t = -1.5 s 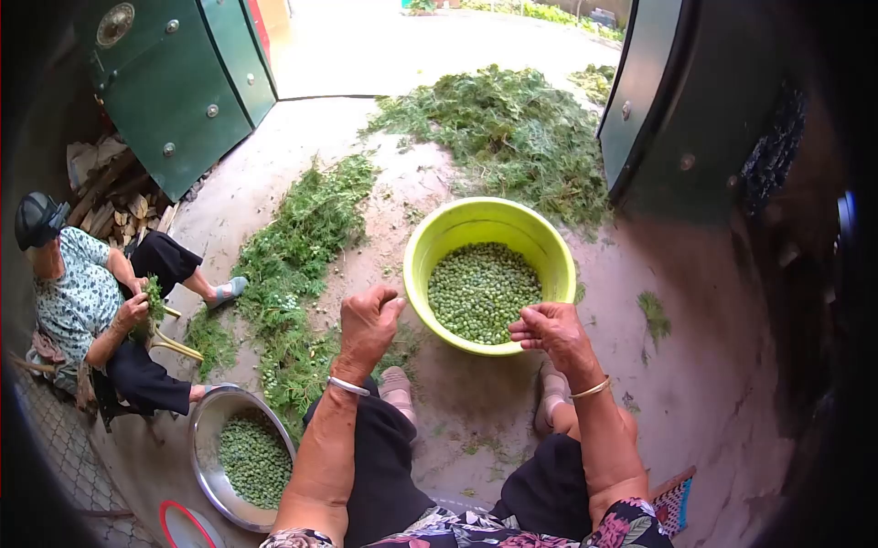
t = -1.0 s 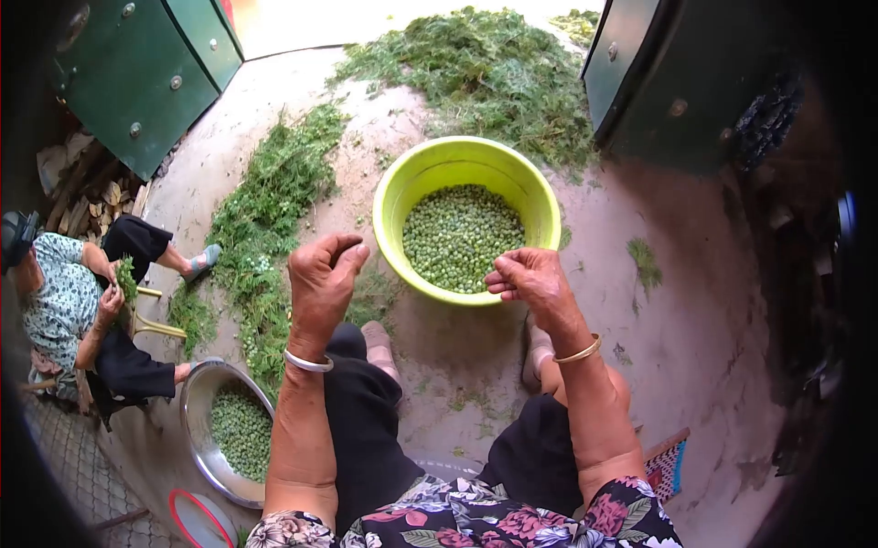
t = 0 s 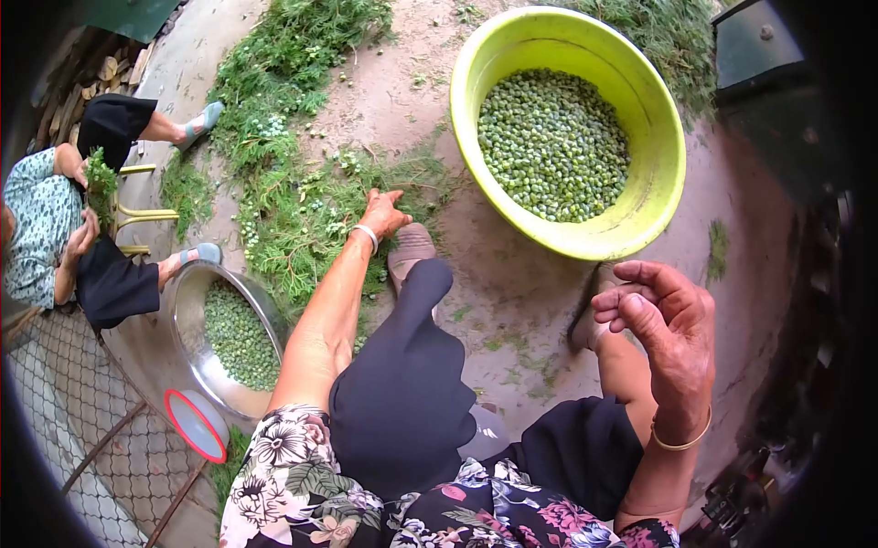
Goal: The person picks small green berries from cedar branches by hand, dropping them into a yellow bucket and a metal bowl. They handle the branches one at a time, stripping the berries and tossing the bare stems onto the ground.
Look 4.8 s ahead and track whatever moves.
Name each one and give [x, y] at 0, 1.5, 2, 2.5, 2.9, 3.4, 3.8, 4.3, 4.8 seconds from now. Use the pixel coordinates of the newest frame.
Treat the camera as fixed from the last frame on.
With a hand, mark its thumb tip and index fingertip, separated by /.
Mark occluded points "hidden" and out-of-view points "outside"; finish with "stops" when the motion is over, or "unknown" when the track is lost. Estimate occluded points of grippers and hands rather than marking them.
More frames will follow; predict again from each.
bushy cedar branch bunch: [391, 189] [704, 360] [721, 329] [732, 340] [716, 330] [724, 333] [706, 341] [712, 307] [709, 305]
left hand: [409, 221]/[398, 196] [772, 401]/[776, 329] [720, 343]/[728, 319] [712, 354]/[723, 345] [725, 355]/[718, 347] [698, 368]/[689, 351] [721, 381]/[712, 378] [709, 398]/[704, 376] [695, 380]/[697, 371]
right hand: [622, 296]/[619, 273] [704, 367]/[706, 310] [763, 304]/[758, 276] [755, 302]/[754, 287] [765, 298]/[752, 282] [763, 291]/[748, 279] [741, 303]/[741, 290] [750, 279]/[749, 271] [753, 272]/[749, 271]

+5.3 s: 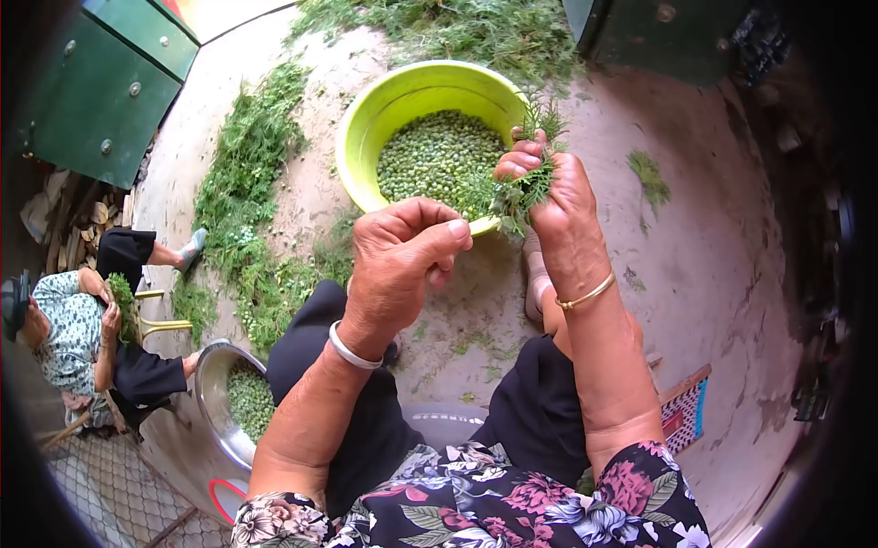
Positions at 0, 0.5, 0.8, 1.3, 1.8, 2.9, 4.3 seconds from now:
bushy cedar branch bunch: [521, 181] [501, 202] [526, 179] [511, 194] [540, 173] [527, 170] [523, 182]
left hand: [458, 226]/[464, 220] [470, 214]/[468, 215] [461, 234]/[466, 234] [491, 228]/[484, 235] [491, 249]/[495, 243] [487, 249]/[497, 244] [447, 205]/[477, 217]
right hand: [532, 138]/[535, 130] [504, 152]/[496, 145] [529, 140]/[530, 130] [516, 143]/[512, 142] [550, 136]/[550, 135] [542, 127]/[532, 124] [529, 130]/[529, 137]

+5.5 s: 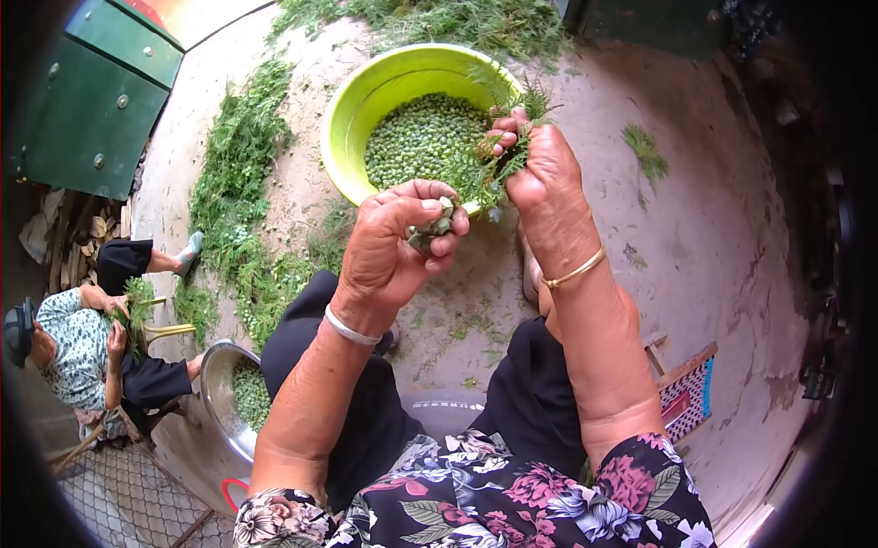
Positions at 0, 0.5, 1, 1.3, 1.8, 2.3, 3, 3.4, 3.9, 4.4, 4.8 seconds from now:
bushy cedar branch bunch: [499, 156] [492, 147] [467, 154] [470, 160] [518, 134] [511, 129] [491, 137] [506, 152] [528, 147] [522, 147] [517, 134]
left hand: [441, 197]/[445, 196] [445, 192]/[451, 196] [416, 176]/[418, 180] [439, 183]/[440, 190] [365, 99]/[403, 107] [454, 167]/[463, 167] [482, 178]/[477, 179] [477, 184]/[482, 196] [455, 188]/[470, 198] [498, 223]/[494, 216] [396, 135]/[378, 84]
right hand: [518, 106]/[508, 108] [500, 113]/[496, 114] [463, 133]/[461, 131] [472, 132]/[473, 126] [526, 108]/[522, 98] [530, 101]/[516, 98] [503, 114]/[491, 105] [496, 123]/[490, 120] [526, 112]/[522, 107] [522, 113]/[514, 108] [522, 104]/[504, 104]

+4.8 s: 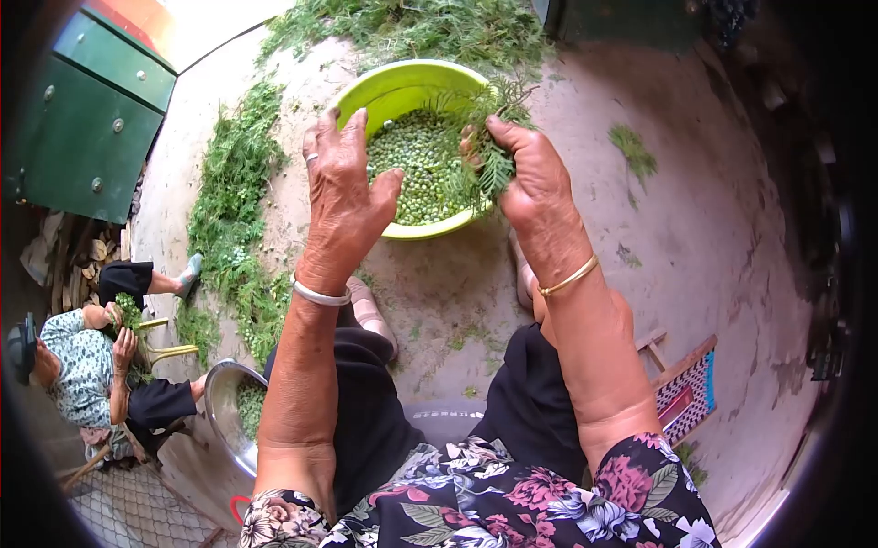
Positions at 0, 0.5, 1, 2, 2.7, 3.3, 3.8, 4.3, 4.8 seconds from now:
bushy cedar branch bunch: [491, 144] [459, 141] [414, 176] hidden hidden hidden hidden hidden hidden
small cedar sprig with berries: hidden hidden hidden hidden [302, 322] [317, 309] [264, 289] [391, 215] [412, 206]
left hand: [374, 154]/[354, 107] [458, 194]/[434, 183] [399, 183]/[415, 179] [260, 213]/[270, 211] [335, 340]/[324, 332] [315, 312]/[312, 310] [262, 302]/[259, 298] [379, 253]/[375, 242] [397, 186]/[384, 166]
right hand: [493, 115]/[476, 117] [444, 152]/[438, 145] [523, 97]/[489, 130] [498, 123]/[489, 131] [406, 168]/[396, 185] [397, 178]/[388, 193] [360, 236]/[368, 241] [395, 173]/[387, 181] [423, 175]/[416, 188]

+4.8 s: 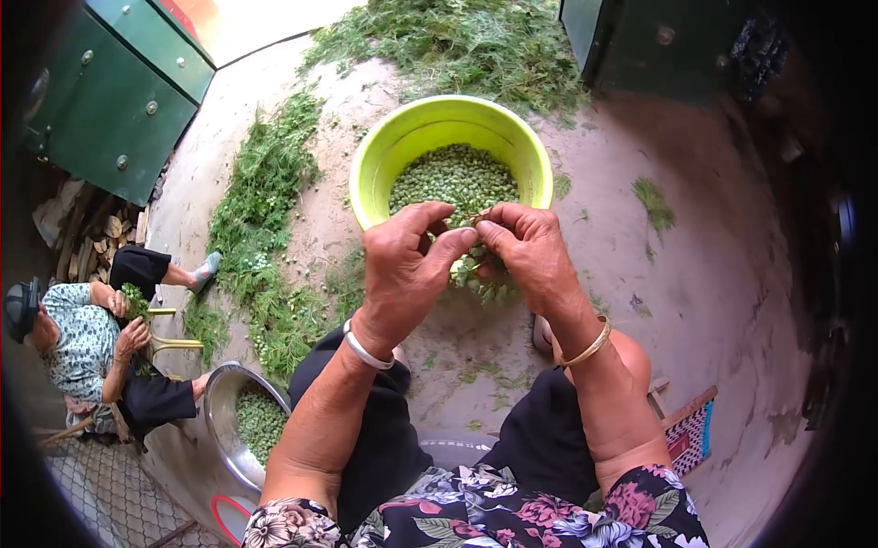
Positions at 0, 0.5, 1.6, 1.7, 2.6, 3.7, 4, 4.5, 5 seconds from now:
small cedar sprig with berries: [475, 253] [472, 258] [494, 253] [495, 256] [486, 257] [500, 241] [503, 237] [504, 248] [533, 242]
left hand: [461, 232]/[450, 210] [457, 244]/[453, 244] [486, 234]/[490, 228] [490, 236]/[493, 227] [441, 224]/[445, 219] [434, 217]/[437, 217] [445, 226]/[453, 220] [472, 244]/[472, 236] [433, 232]/[442, 237]
right hand: [482, 222]/[473, 234] [468, 224]/[466, 241] [504, 194]/[497, 202] [504, 196]/[499, 202] [494, 200]/[496, 211] [486, 223]/[490, 235] [492, 218]/[492, 230] [486, 236]/[486, 249] [516, 215]/[514, 219]

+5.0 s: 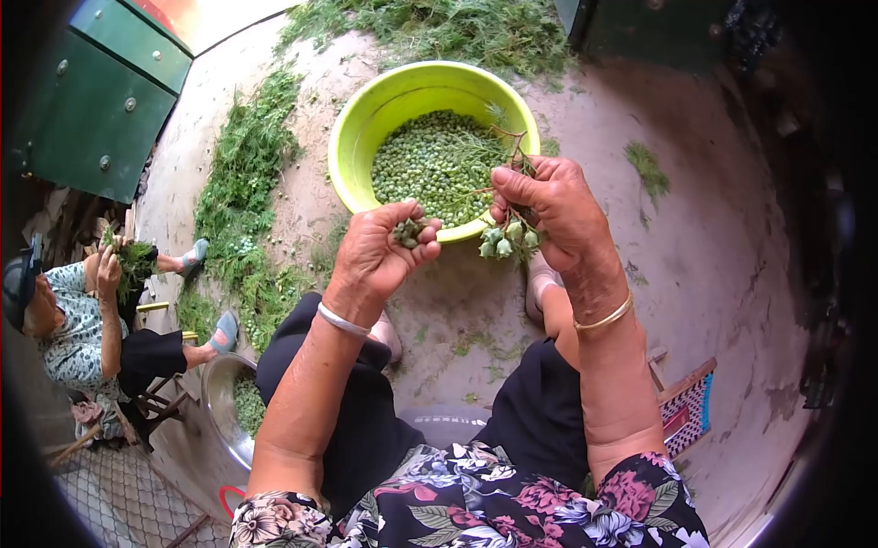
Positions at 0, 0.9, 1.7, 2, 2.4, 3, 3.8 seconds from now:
small cedar sprig with berries: [512, 203] [488, 186] [518, 172] [487, 191] [486, 190] [532, 170] hidden
left hand: [407, 199]/[418, 204] [488, 224]/[475, 195] [446, 219]/[456, 224] [475, 222]/[478, 197] [460, 210]/[477, 207] [412, 169]/[412, 168] [434, 268]/[422, 273]
right hand: [492, 175]/[491, 180] [473, 168]/[473, 166] [522, 143]/[516, 152] [487, 155]/[481, 162] [477, 170]/[476, 175] [528, 145]/[527, 153] [493, 243]/[509, 233]

